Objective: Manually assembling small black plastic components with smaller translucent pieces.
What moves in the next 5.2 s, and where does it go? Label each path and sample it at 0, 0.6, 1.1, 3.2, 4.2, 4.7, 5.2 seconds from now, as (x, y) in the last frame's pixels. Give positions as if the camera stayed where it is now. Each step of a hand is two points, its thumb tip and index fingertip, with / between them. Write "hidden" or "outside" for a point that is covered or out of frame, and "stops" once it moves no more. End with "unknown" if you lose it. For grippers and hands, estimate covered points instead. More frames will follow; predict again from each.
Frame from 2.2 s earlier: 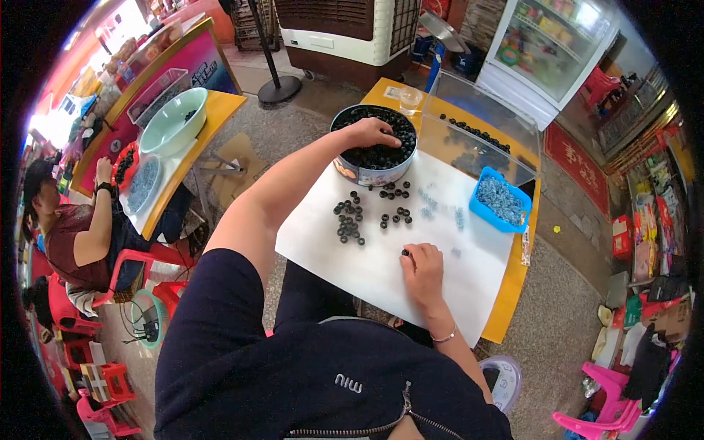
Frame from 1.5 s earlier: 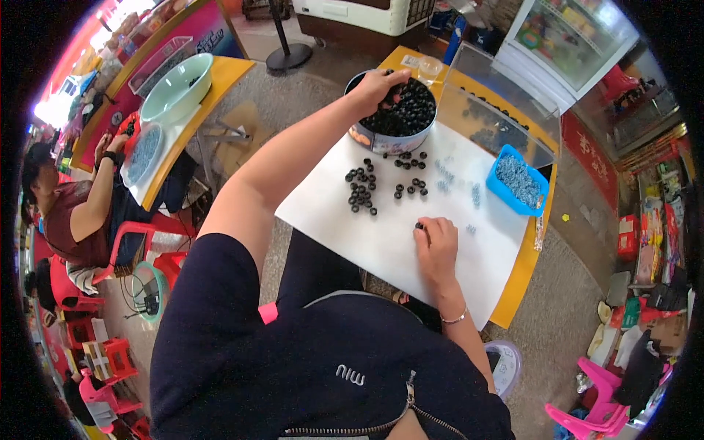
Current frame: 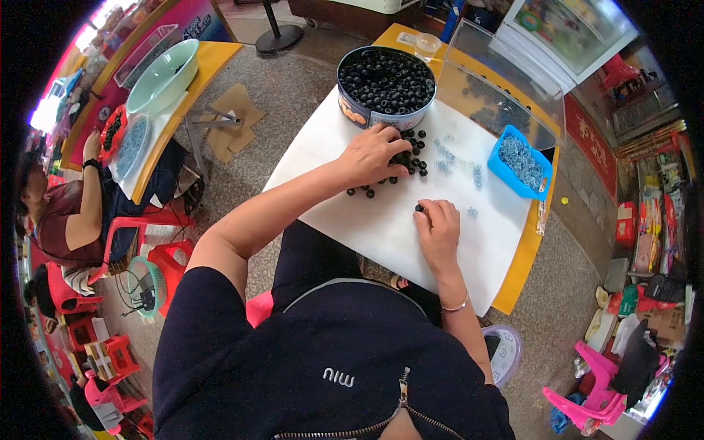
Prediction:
handful of black plastic rings: (399, 159) (399, 171) (396, 163) (382, 162) hidden hidden hidden
handful of black plastic rings: hidden hidden hidden hidden (397, 118) (405, 170) (399, 170)
left hand: (404, 172)/(408, 148) (405, 188)/(409, 156) (390, 196)/(400, 161) (396, 94)/(394, 90) (421, 116)/(418, 120) (393, 176)/(398, 171) (392, 161)/(400, 158)

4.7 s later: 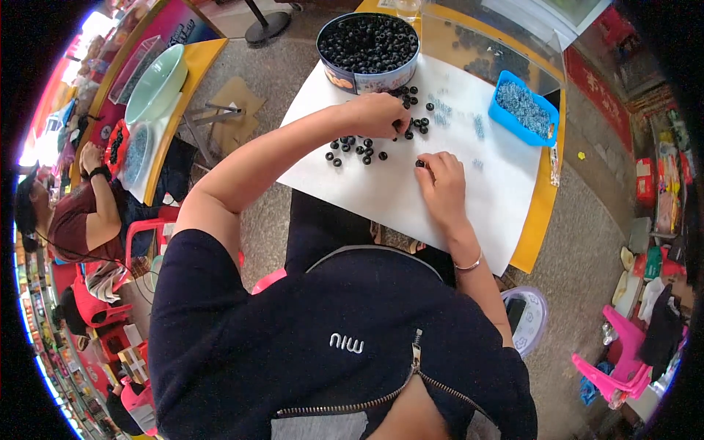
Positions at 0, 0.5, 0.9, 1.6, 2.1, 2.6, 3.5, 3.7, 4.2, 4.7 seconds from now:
small black plastic ring: (420, 164) (420, 163) (425, 162) (422, 163) (423, 180) (431, 177) hidden hidden hidden hidden
handful of black plastic rings: (397, 125) (390, 125) (381, 121) (381, 121) (381, 121) (381, 121) hidden hidden hidden hidden
small translucent plastic pieces: (477, 164) (477, 164) (477, 164) (477, 164) (477, 164) (484, 167) (459, 171) (453, 175) stops
left hand: (391, 136)/(396, 131) (386, 121)/(395, 116) (375, 126)/(377, 119) (415, 160)/(430, 158) (416, 177)/(429, 176) (428, 180)/(431, 175) (451, 170)/(454, 170) (450, 172)/(451, 174) (446, 170)/(449, 169) (444, 166)/(447, 163)
right hand: (422, 169)/(424, 161) (420, 170)/(423, 161) (426, 169)/(428, 160) (459, 181)/(460, 171) (488, 168)/(491, 161) (486, 171)/(487, 167) (462, 177)/(460, 173) (455, 177)/(453, 177) (459, 175)/(456, 175) (457, 180)/(460, 180)

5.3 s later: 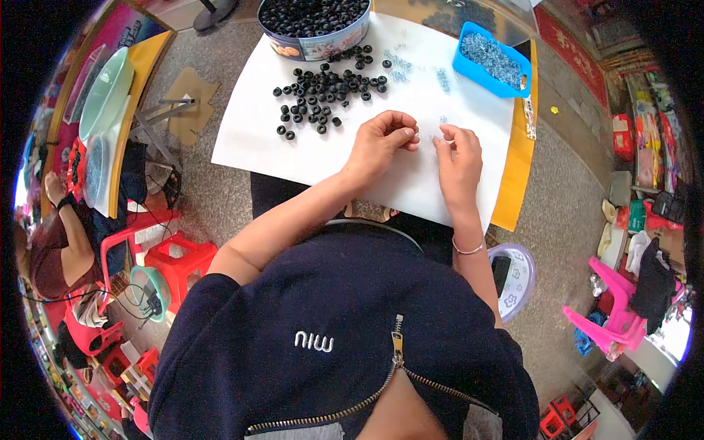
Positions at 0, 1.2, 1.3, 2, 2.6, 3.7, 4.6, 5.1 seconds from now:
right hand: (439, 139)/(443, 135) (442, 126)/(442, 120) (439, 127)/(439, 121) (429, 125)/(427, 120) (424, 131)/(422, 124) (426, 133)/(422, 127) (429, 129)/(428, 123) (423, 129)/(426, 129)

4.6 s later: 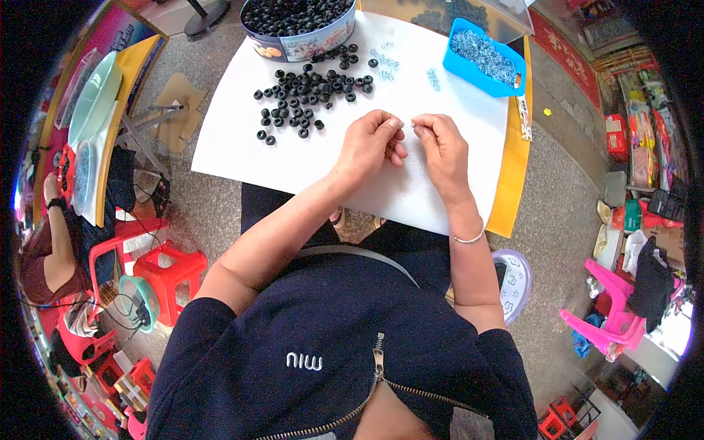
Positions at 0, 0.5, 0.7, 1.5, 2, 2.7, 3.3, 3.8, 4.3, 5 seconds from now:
clump of translucent blue pieces: hidden hidden hidden hidden (448, 114) (420, 129) (408, 132) stops
left hand: (394, 119)/(401, 130) (399, 123)/(403, 133) (401, 124)/(404, 133) (407, 139)/(410, 140) (410, 141)/(412, 142) (405, 131)/(411, 132) (400, 128)/(406, 130) (404, 132)/(409, 132) stops
right hand: (418, 131)/(417, 125) (411, 131)/(415, 131) (413, 131)/(415, 131) (443, 104)/(447, 88) (456, 113)/(457, 106) (426, 133)/(428, 126) (414, 134)/(415, 134) (417, 136)/(415, 133) (415, 135)/(415, 133) (417, 134)/(416, 139)

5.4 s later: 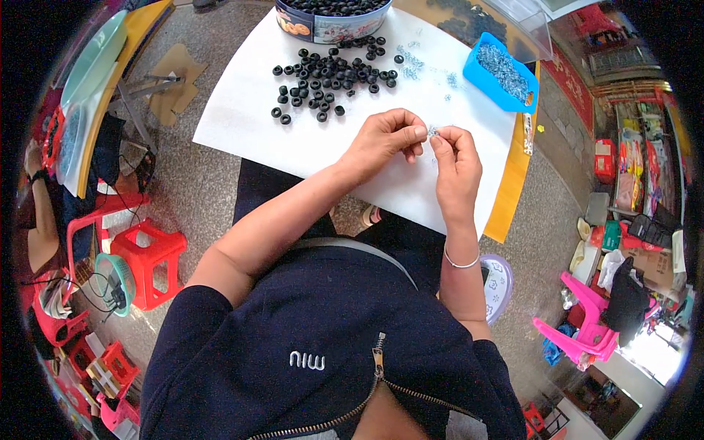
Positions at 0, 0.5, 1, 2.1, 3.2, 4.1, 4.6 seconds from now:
left hand: (423, 130)/(425, 135) (425, 132)/(427, 137) (423, 130)/(426, 134) (423, 132)/(427, 135) (428, 107)/(426, 108) (402, 93)/(398, 92) (408, 71)/(409, 66)
right hand: (436, 137)/(439, 135) (435, 140)/(437, 137) (436, 136)/(435, 141) (437, 139)/(435, 140) (466, 153)/(466, 144) (454, 177)/(454, 170) (456, 157)/(458, 154)

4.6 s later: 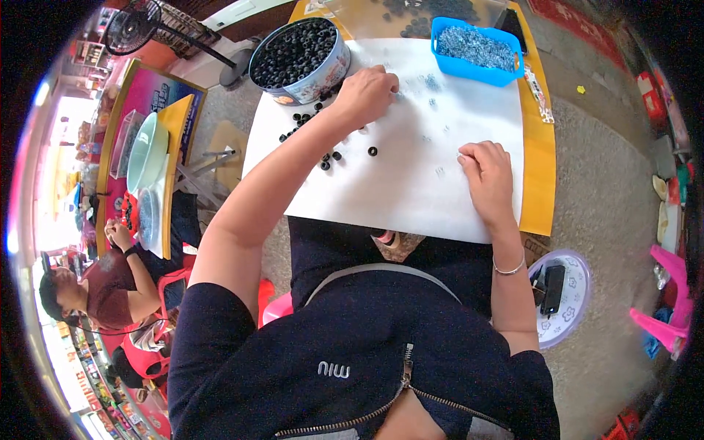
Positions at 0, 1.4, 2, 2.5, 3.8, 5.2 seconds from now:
left hand: (392, 92)/(392, 87) (414, 115)/(415, 110) (421, 116)/(418, 114) (433, 125)/(434, 115) (380, 173)/(381, 166) (431, 127)/(432, 121)
right hand: (464, 158)/(466, 154) (462, 158)/(466, 155) (464, 158)/(466, 155) (466, 160)/(466, 153) (392, 261)/(393, 259) (443, 132)/(446, 123)

